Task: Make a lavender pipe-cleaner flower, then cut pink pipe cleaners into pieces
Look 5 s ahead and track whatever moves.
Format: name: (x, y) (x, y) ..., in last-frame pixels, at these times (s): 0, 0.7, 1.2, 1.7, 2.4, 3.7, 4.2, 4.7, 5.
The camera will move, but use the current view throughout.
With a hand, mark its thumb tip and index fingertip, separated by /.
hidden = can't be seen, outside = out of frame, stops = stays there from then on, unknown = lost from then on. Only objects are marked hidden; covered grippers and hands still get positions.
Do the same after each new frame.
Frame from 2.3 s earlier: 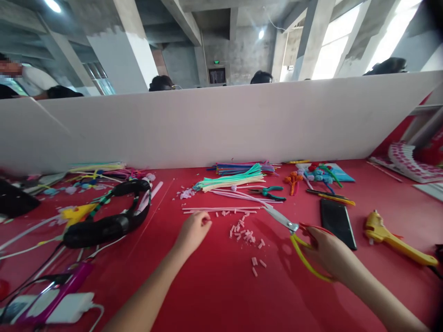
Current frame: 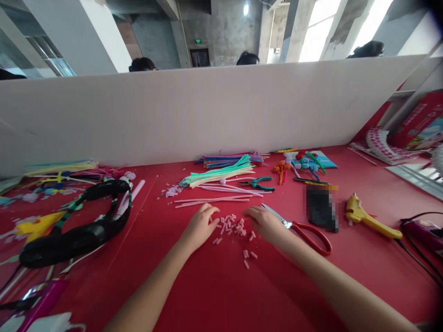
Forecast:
scissors with yellow and red handles: (291, 226) (291, 226) (291, 226) (290, 228) (290, 227) (258, 212) stops
pile of short pink pipe-cleaner pieces: (233, 229) (239, 233) (237, 244) (240, 253) stops
short pink pipe-cleaner piece: hidden hidden hidden hidden hidden hidden (218, 240) (212, 228) (215, 229)
left hand: (217, 218)/(221, 212) (236, 219)/(242, 213) (235, 233)/(242, 227) (242, 242)/(246, 242) (220, 225)/(224, 222) (220, 240)/(220, 244) (219, 238)/(218, 242) (216, 228)/(216, 232) (216, 231)/(215, 234)
right hand: (255, 220)/(243, 216) (253, 229)/(243, 227) (243, 251)/(237, 242) (305, 240)/(303, 235) (299, 240)/(304, 239) (264, 220)/(263, 218) (260, 218)/(263, 223) (263, 223)/(261, 215) (263, 222)/(263, 213)

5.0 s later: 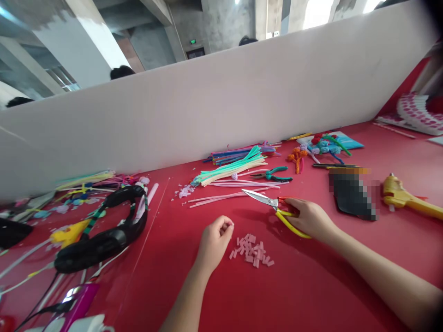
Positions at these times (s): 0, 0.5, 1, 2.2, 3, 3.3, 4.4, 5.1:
scissors with yellow and red handles: (277, 205) (275, 208) (288, 198) (280, 208) (289, 224) (289, 225) (289, 225) (298, 202)
short pink pipe-cleaner piece: (232, 225) (250, 228) (255, 221) (277, 219) (251, 205) (250, 203) (250, 203) (283, 221)
left hand: (233, 227)/(233, 230) (251, 230)/(253, 236) (258, 223)/(257, 221) (279, 222)/(275, 220) (257, 208)/(258, 209) (254, 207)/(253, 205) (253, 207)/(254, 206) (283, 220)/(286, 228)
right hand: (284, 214)/(282, 204) (282, 217)/(279, 209) (284, 207)/(291, 214) (281, 222)/(283, 215) (290, 233)/(298, 229) (289, 235)/(299, 232) (289, 236)/(301, 235) (287, 218)/(293, 225)

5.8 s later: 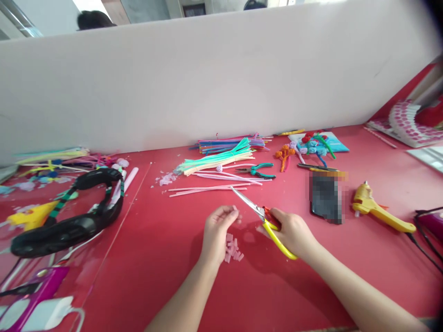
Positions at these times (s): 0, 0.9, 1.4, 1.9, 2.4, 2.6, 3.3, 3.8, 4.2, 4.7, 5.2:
scissors with yellow and red handles: (264, 217) (259, 227) (259, 226) (262, 217) (270, 211) (269, 211) (257, 226) (257, 227) (257, 227) (259, 225) (272, 209)
short pink pipe-cleaner piece: (235, 208) (224, 204) (224, 205) (233, 208) (258, 226) (258, 227) (225, 204) (223, 204) (222, 204) (224, 204) (258, 225)
left hand: (237, 213)/(237, 211) (226, 209)/(228, 208) (226, 209)/(227, 207) (236, 211)/(236, 210) (258, 226)/(261, 234) (259, 228)/(261, 234) (228, 209)/(229, 208) (226, 208)/(228, 208) (226, 208)/(228, 207) (227, 209)/(228, 207) (257, 224)/(262, 231)
right hand: (264, 227)/(273, 226) (260, 234)/(267, 231) (260, 233)/(269, 232) (259, 228)/(269, 233) (262, 226)/(264, 230) (262, 228)/(264, 232) (258, 237)/(267, 232) (258, 236)/(267, 235) (259, 236)/(267, 235) (259, 232)/(268, 233) (262, 222)/(265, 229)

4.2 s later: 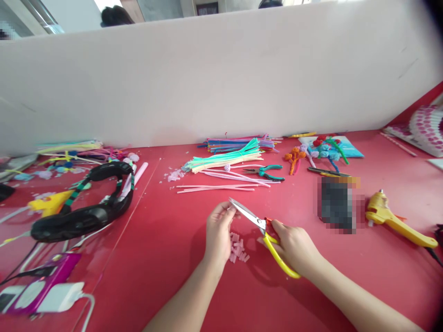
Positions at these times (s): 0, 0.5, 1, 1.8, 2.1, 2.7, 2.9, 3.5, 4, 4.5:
scissors with yellow and red handles: (264, 229) (266, 227) (282, 212) (266, 226) (265, 229) (264, 230) (264, 230) (271, 219) (286, 212) (291, 201)
short pink pipe-cleaner piece: (231, 203) (233, 203) (267, 227) (236, 206) (232, 203) (231, 203) (231, 203) (237, 204) (269, 229) (240, 210)
left hand: (235, 208)/(236, 207) (236, 208)/(236, 207) (267, 226)/(271, 234) (238, 209)/(237, 207) (235, 208)/(235, 207) (233, 209)/(235, 208) (233, 208)/(235, 208) (238, 209)/(239, 208) (269, 230)/(271, 238) (241, 209)/(242, 215)
right hand: (266, 238)/(275, 237) (266, 234)/(276, 236) (271, 224)/(274, 232) (267, 236)/(275, 232) (265, 238)/(274, 235) (265, 237)/(274, 236) (265, 237)/(275, 237) (271, 227)/(279, 226) (272, 225)/(277, 235) (281, 212)/(283, 216)

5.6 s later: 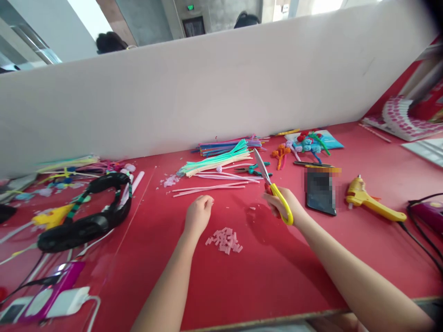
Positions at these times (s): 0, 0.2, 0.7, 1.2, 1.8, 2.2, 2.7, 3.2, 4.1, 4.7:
scissors with yellow and red handles: (271, 186) (268, 189) (265, 192) (265, 192) (253, 203) (257, 204) (261, 208) (259, 220) stops
short pink pipe-cleaner piece: hidden hidden hidden hidden (243, 220) (251, 217) (230, 198) (224, 199) stops
left hand: (209, 202)/(214, 203) (219, 208)/(222, 204) (214, 212)/(214, 215) (209, 233)/(213, 235) (241, 223)/(241, 223) (253, 219)/(251, 220) (233, 201)/(232, 202) (229, 204)/(230, 205) stops
right hand: (264, 196)/(271, 203) (262, 199)/(268, 205) (260, 202)/(264, 207) (259, 201)/(263, 207) (250, 217)/(258, 222) (254, 217)/(257, 220) (260, 215)/(267, 212) (259, 227)/(268, 225) stops

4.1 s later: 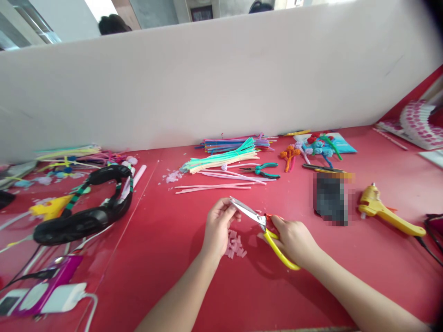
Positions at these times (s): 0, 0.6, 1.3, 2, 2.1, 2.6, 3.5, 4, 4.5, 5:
scissors with yellow and red handles: (264, 225) (264, 226) (263, 227) (264, 223) (264, 216) (272, 212) (262, 226) (262, 226) (263, 225) (275, 209)
short pink pipe-cleaner piece: (232, 200) (231, 201) (231, 200) (234, 203) (244, 211) (261, 225) (229, 200) (229, 200) (229, 200) (262, 224)
left hand: (236, 206)/(236, 205) (236, 207)/(235, 205) (234, 206)/(234, 204) (236, 207)/(237, 206) (245, 211)/(246, 212) (263, 228)/(263, 231) (232, 206)/(232, 204) (232, 205)/(232, 203) (232, 205)/(233, 204) (261, 224)/(263, 232)
right hand: (265, 232)/(274, 232) (263, 233)/(273, 232) (263, 233)/(273, 231) (264, 229)/(273, 232) (261, 225)/(272, 231) (264, 224)/(268, 229) (262, 232)/(271, 231) (262, 232)/(272, 232) (262, 231)/(272, 233) (264, 221)/(268, 229)

